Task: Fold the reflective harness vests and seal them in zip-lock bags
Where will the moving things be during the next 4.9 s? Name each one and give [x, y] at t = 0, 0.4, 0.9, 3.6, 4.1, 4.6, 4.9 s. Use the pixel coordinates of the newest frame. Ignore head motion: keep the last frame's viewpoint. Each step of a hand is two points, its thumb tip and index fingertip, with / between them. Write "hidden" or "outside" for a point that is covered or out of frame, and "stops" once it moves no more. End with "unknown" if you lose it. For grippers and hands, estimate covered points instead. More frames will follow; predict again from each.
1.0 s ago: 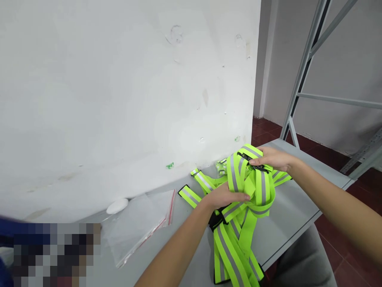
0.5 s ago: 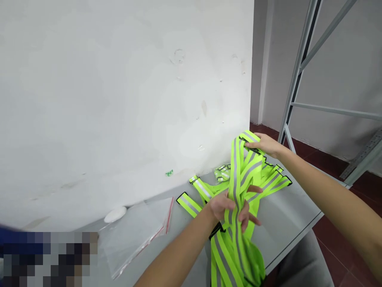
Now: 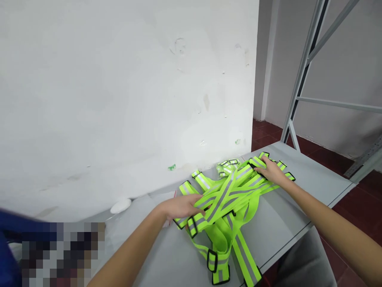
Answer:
neon green reflective harness vest: [230, 195] [222, 198] [236, 189] [225, 199] [224, 199] [218, 200] [209, 198]
left hand: [205, 216]/[208, 209] [186, 204]/[188, 197] [220, 220]/[228, 187] [226, 156]/[229, 145] [207, 214]/[208, 197] [212, 212]/[210, 214] [200, 203]/[204, 201]
right hand: [255, 167]/[258, 162] [254, 169]/[258, 164] [260, 163]/[266, 158] unknown

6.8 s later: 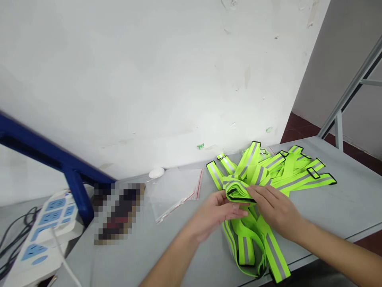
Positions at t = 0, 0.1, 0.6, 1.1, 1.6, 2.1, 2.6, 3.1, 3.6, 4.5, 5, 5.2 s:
neon green reflective harness vest: [245, 185] [246, 188] [256, 199] [266, 187] [269, 175] [274, 166] [273, 158] [274, 175] [253, 183] [259, 191] [254, 187] [253, 184]
left hand: [242, 203]/[244, 199] [237, 205]/[237, 207] [248, 200]/[263, 192] [253, 208]/[264, 181] [268, 206]/[269, 188] unknown
right hand: [261, 202]/[244, 192] [265, 202]/[248, 193] [277, 209]/[262, 203] [287, 189]/[278, 181] [277, 171]/[271, 165] [283, 165]/[275, 156] [281, 142]/[276, 135] [297, 178]/[282, 168] [260, 192]/[255, 184] [259, 184]/[256, 180] [256, 195]/[255, 183] [254, 199]/[251, 186]

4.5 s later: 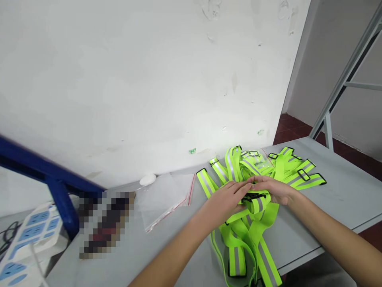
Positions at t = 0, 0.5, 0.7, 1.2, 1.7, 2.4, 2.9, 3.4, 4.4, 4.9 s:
neon green reflective harness vest: [249, 195] [244, 192] [243, 188] [240, 185] [243, 176] [242, 173] [239, 180] [242, 187] [252, 187] [256, 187]
left hand: [244, 206]/[253, 187] [233, 196]/[244, 191] [237, 202]/[242, 201] [244, 199]/[235, 175] [228, 173]/[227, 188] [232, 178]/[224, 165] [230, 181]/[227, 173] [231, 184]/[230, 178] [248, 179]/[248, 163] [260, 197]/[245, 154]
right hand: [249, 188]/[247, 184] [244, 200]/[245, 188] [244, 203]/[240, 191] [243, 199]/[253, 187] [248, 186]/[261, 176] [255, 173]/[266, 177] [256, 174]/[261, 183] [249, 189]/[258, 188] [250, 156]/[247, 160] [248, 180]/[255, 176]

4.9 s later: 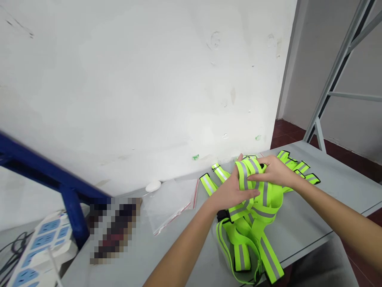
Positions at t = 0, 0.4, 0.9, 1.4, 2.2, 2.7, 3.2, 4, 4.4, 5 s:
neon green reflective harness vest: [255, 185] [251, 199] [244, 192] [240, 196] [234, 197] [229, 198] [224, 192] [238, 203] [222, 185] [217, 186]
right hand: [249, 178]/[254, 176] [256, 208]/[266, 200] [243, 208]/[257, 205] [238, 204]/[250, 202] [229, 202]/[237, 201] [232, 178]/[230, 175] [238, 206]/[235, 179] [248, 169]/[237, 168] [242, 186]/[238, 180] [230, 198]/[232, 196]

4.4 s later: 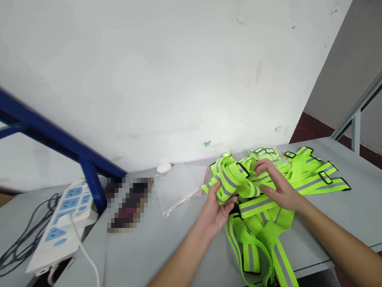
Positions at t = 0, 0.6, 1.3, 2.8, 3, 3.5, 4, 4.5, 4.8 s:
neon green reflective harness vest: [235, 179] [230, 179] [231, 183] [245, 203] [246, 201] [249, 199] [250, 201] [245, 200] [246, 201]
left hand: [222, 181]/[231, 185] [220, 181]/[222, 180] [220, 179]/[231, 177] [237, 203]/[241, 194] [239, 204]/[241, 192] [238, 200]/[238, 187] [239, 203]/[242, 193] [233, 197]/[240, 192] [239, 202]/[243, 191]
right hand: [259, 183]/[254, 176] [244, 195]/[247, 193] [241, 204]/[244, 184] [253, 159]/[238, 171] [250, 166]/[241, 168] [257, 160]/[264, 148] [262, 151]/[268, 150] [253, 156]/[256, 164] [250, 190]/[250, 194]

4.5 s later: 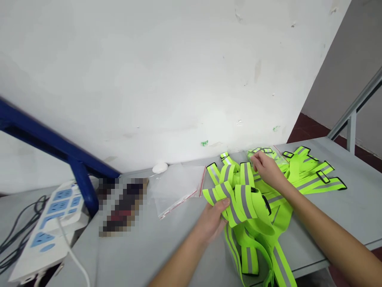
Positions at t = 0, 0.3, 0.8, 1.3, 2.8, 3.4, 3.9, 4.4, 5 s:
neon green reflective harness vest: [244, 201] [245, 202] [247, 205] [248, 209] [236, 190] [248, 210] [246, 209] [238, 198] [232, 189]
left hand: [231, 198]/[238, 193] [237, 203]/[241, 192] [238, 206]/[241, 195] [242, 211]/[246, 199] [229, 188]/[233, 189] [243, 207]/[243, 199] [243, 207]/[240, 192] [233, 195]/[236, 189] [220, 185]/[231, 185]
right hand: [251, 156]/[255, 164] [249, 191]/[249, 194] [243, 181]/[242, 182] [243, 191]/[242, 190] [247, 179]/[249, 188] [240, 185]/[228, 188] [237, 166]/[225, 166] [256, 184]/[242, 187] [250, 166]/[241, 160]

